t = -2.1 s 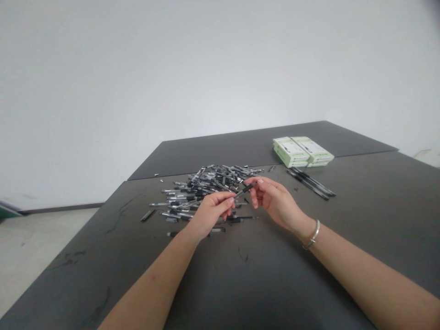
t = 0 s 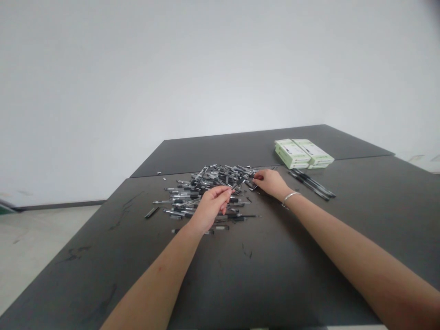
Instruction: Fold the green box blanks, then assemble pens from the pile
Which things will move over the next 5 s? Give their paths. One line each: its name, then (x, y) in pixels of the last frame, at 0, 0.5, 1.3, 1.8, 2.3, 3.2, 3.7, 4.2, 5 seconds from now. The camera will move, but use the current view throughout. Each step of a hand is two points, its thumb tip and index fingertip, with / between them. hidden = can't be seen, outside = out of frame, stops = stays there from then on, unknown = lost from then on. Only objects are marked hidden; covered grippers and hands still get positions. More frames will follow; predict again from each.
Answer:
clear pen with black grip: (233, 188) (234, 190) (243, 193) (244, 194) (245, 197) stops
silver pen tip: hidden (254, 178) (265, 184) (267, 185) (263, 191) (260, 193) stops
left hand: (234, 191)/(235, 193) (235, 192)/(236, 194) (239, 196)/(240, 200) (240, 197)/(242, 201) (241, 200)/(242, 203) stops
right hand: (254, 180)/(255, 181) (255, 181)/(255, 183) (267, 184)/(264, 181) (265, 188)/(263, 185) (263, 192)/(260, 191) (262, 193)/(259, 191) (261, 193)/(264, 202) (260, 192)/(265, 206) (259, 196)/(262, 203)

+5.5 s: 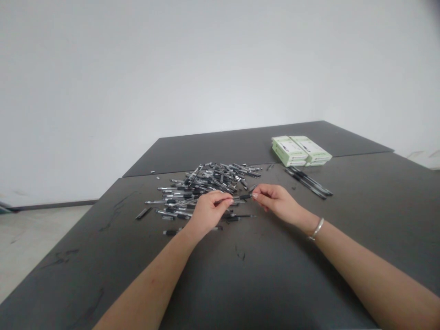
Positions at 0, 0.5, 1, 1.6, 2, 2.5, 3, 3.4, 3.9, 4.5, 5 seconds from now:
clear pen with black grip: (237, 198) (230, 189) (230, 189) (234, 191) (235, 191) (237, 193) (238, 195) (238, 196) (242, 194) (278, 176) (290, 171)
black pen cap: hidden (253, 187) (256, 190) (262, 182) (261, 184) (264, 187) (260, 187) (257, 190) (256, 186) hidden hidden
left hand: (232, 200)/(235, 200) (225, 193)/(227, 193) (226, 193)/(228, 193) (229, 196)/(232, 195) (229, 197)/(232, 195) (231, 198)/(234, 197) (233, 200)/(235, 198) (232, 200)/(235, 199) (235, 201)/(239, 200) (230, 199)/(236, 199) (237, 208)/(244, 197)
right hand: (252, 195)/(257, 203) (257, 189)/(250, 186) (256, 191)/(253, 190) (264, 184)/(256, 178) (264, 186)/(256, 181) (262, 187)/(258, 186) (259, 191)/(252, 187) (257, 192)/(253, 191) (254, 190)/(252, 187) (276, 166)/(274, 175) (293, 177)/(293, 182)

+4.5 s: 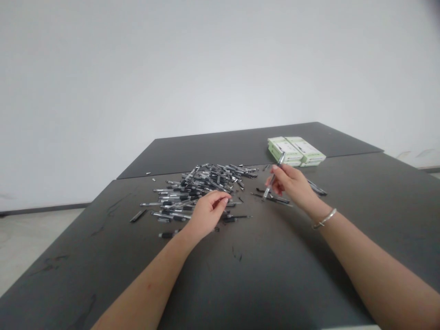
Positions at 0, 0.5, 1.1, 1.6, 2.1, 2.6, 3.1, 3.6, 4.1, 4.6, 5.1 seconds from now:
clear pen with black grip: (274, 177) (286, 172) (285, 176) (285, 176) (297, 188) stops
thin ink refill: (239, 217) (239, 217) (239, 217) (239, 217) (239, 217) (239, 217) (239, 217) (239, 217) (234, 215) (237, 214) (240, 207)
clear pen barrel with black grip: hidden hidden hidden hidden hidden hidden (194, 246) (194, 245) (201, 233) (216, 225) hidden
left hand: (227, 200)/(232, 200) (233, 209)/(241, 198) (240, 212)/(243, 205) (238, 211)/(242, 206) (235, 208)/(242, 205) (221, 195)/(230, 194) (201, 197)/(207, 194) (182, 254)/(188, 244) (198, 240)/(204, 238) (217, 230)/(221, 228) (222, 219)/(225, 219)
right hand: (271, 167)/(270, 176) (288, 177)/(289, 182) (291, 181)/(294, 184) (290, 182)/(295, 185) (256, 202)/(251, 201) (254, 209)/(251, 211) (252, 208)/(251, 211) (248, 215)/(247, 212) (248, 214)/(249, 214) (249, 213)/(250, 213) (254, 209)/(256, 209)

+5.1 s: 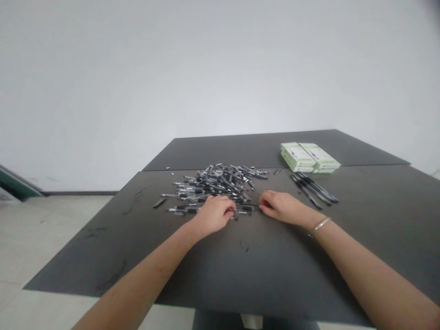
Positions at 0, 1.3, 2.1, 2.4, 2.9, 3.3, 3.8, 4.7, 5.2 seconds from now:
clear pen barrel with black grip: (232, 212) (233, 193) (218, 186) (217, 188) (217, 188) (216, 187) (215, 186) stops
thin ink refill: (249, 204) (264, 184) (258, 188) (258, 188) (255, 187) (253, 186) (250, 188) (181, 270) (186, 299)
clear pen barrel with black grip: hidden hidden (213, 227) (213, 227) (213, 227) (213, 227) (213, 227) (188, 276) (190, 270)
left hand: (232, 213)/(234, 213) (227, 199)/(232, 194) (221, 188)/(218, 188) (220, 187)/(218, 188) (219, 187)/(217, 188) (218, 186)/(216, 186) (216, 185)/(215, 185) stops
right hand: (263, 207)/(264, 208) (284, 179)/(282, 178) (278, 182)/(276, 182) (277, 182)/(276, 182) (276, 182)/(274, 182) (273, 183)/(270, 184) (271, 186)/(269, 187) (203, 263)/(202, 271) (210, 281)/(204, 287)

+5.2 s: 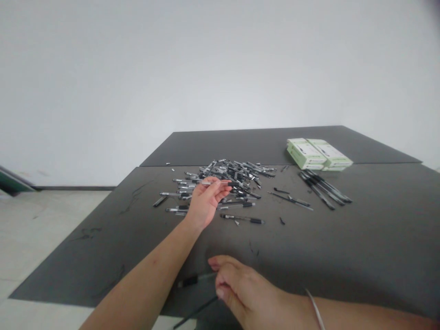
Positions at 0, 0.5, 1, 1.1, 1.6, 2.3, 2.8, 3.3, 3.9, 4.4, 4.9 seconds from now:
clear pen barrel with black grip: (219, 183) (219, 183) (216, 182) (216, 182) (218, 182) (234, 187) (235, 192) (237, 195) (234, 191) (228, 187) (228, 187)
thin ink refill: (196, 312) (217, 245) (234, 208) (235, 206) (242, 196) (257, 186) (252, 190) (261, 182) (265, 185) (267, 190) (266, 190)
clear pen barrel with black grip: (199, 279) (224, 235) (241, 210) (242, 208) (247, 202) (257, 205) (256, 203) (263, 202) stops
clear pen barrel with black grip: (242, 218) (242, 218) (238, 204) (237, 202) (235, 200) hidden hidden hidden hidden (239, 202) (239, 202)
left hand: (222, 183)/(220, 183) (222, 182)/(219, 182) (219, 180)/(217, 181) (218, 180)/(216, 181) (220, 182)/(217, 181) (236, 186)/(231, 185) (237, 190)/(233, 191) (240, 192)/(236, 192) (237, 189)/(233, 190) (227, 183)/(225, 185) (227, 183)/(225, 185)
right hand: (221, 290)/(214, 296) (241, 238)/(238, 244) (256, 211)/(251, 211) (257, 208)/(252, 207) (260, 197)/(255, 195) (270, 190)/(265, 193) (266, 194)/(262, 201) (270, 185)/(270, 193) (279, 187)/(280, 196) (287, 187)/(288, 194) (286, 186)/(287, 194)

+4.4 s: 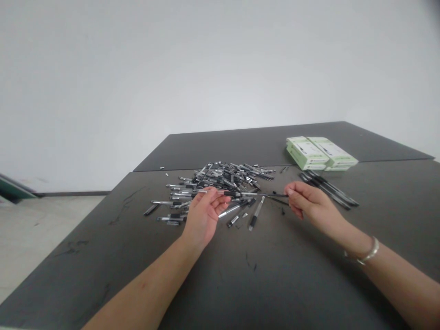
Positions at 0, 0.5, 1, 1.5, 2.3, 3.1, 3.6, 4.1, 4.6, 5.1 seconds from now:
clear pen barrel with black grip: (221, 192) (220, 193) (221, 193) (222, 193) (237, 205) (237, 203) (236, 201) (236, 203) (234, 200) (234, 200)
thin ink refill: (265, 194) (263, 195) (263, 195) (263, 195) (264, 207) hidden hidden hidden hidden hidden
small dark pen tip: (283, 212) (283, 212) (283, 212) (283, 212) hidden hidden hidden (279, 210) (273, 208) (272, 201)
left hand: (219, 189)/(217, 191) (219, 189)/(217, 191) (220, 189)/(218, 191) (222, 191)/(219, 191) (242, 207)/(242, 203) (237, 201)/(243, 207) (235, 198)/(240, 204) (234, 198)/(240, 204) (233, 197)/(238, 201) (232, 196)/(237, 200)
right hand: (286, 191)/(288, 199) (285, 191)/(287, 199) (285, 190)/(287, 199) (285, 189)/(285, 197) (268, 207)/(266, 209) (275, 196)/(274, 203) (290, 211)/(280, 210) (281, 211)/(281, 214) (277, 209)/(277, 211) (276, 202)/(269, 200)

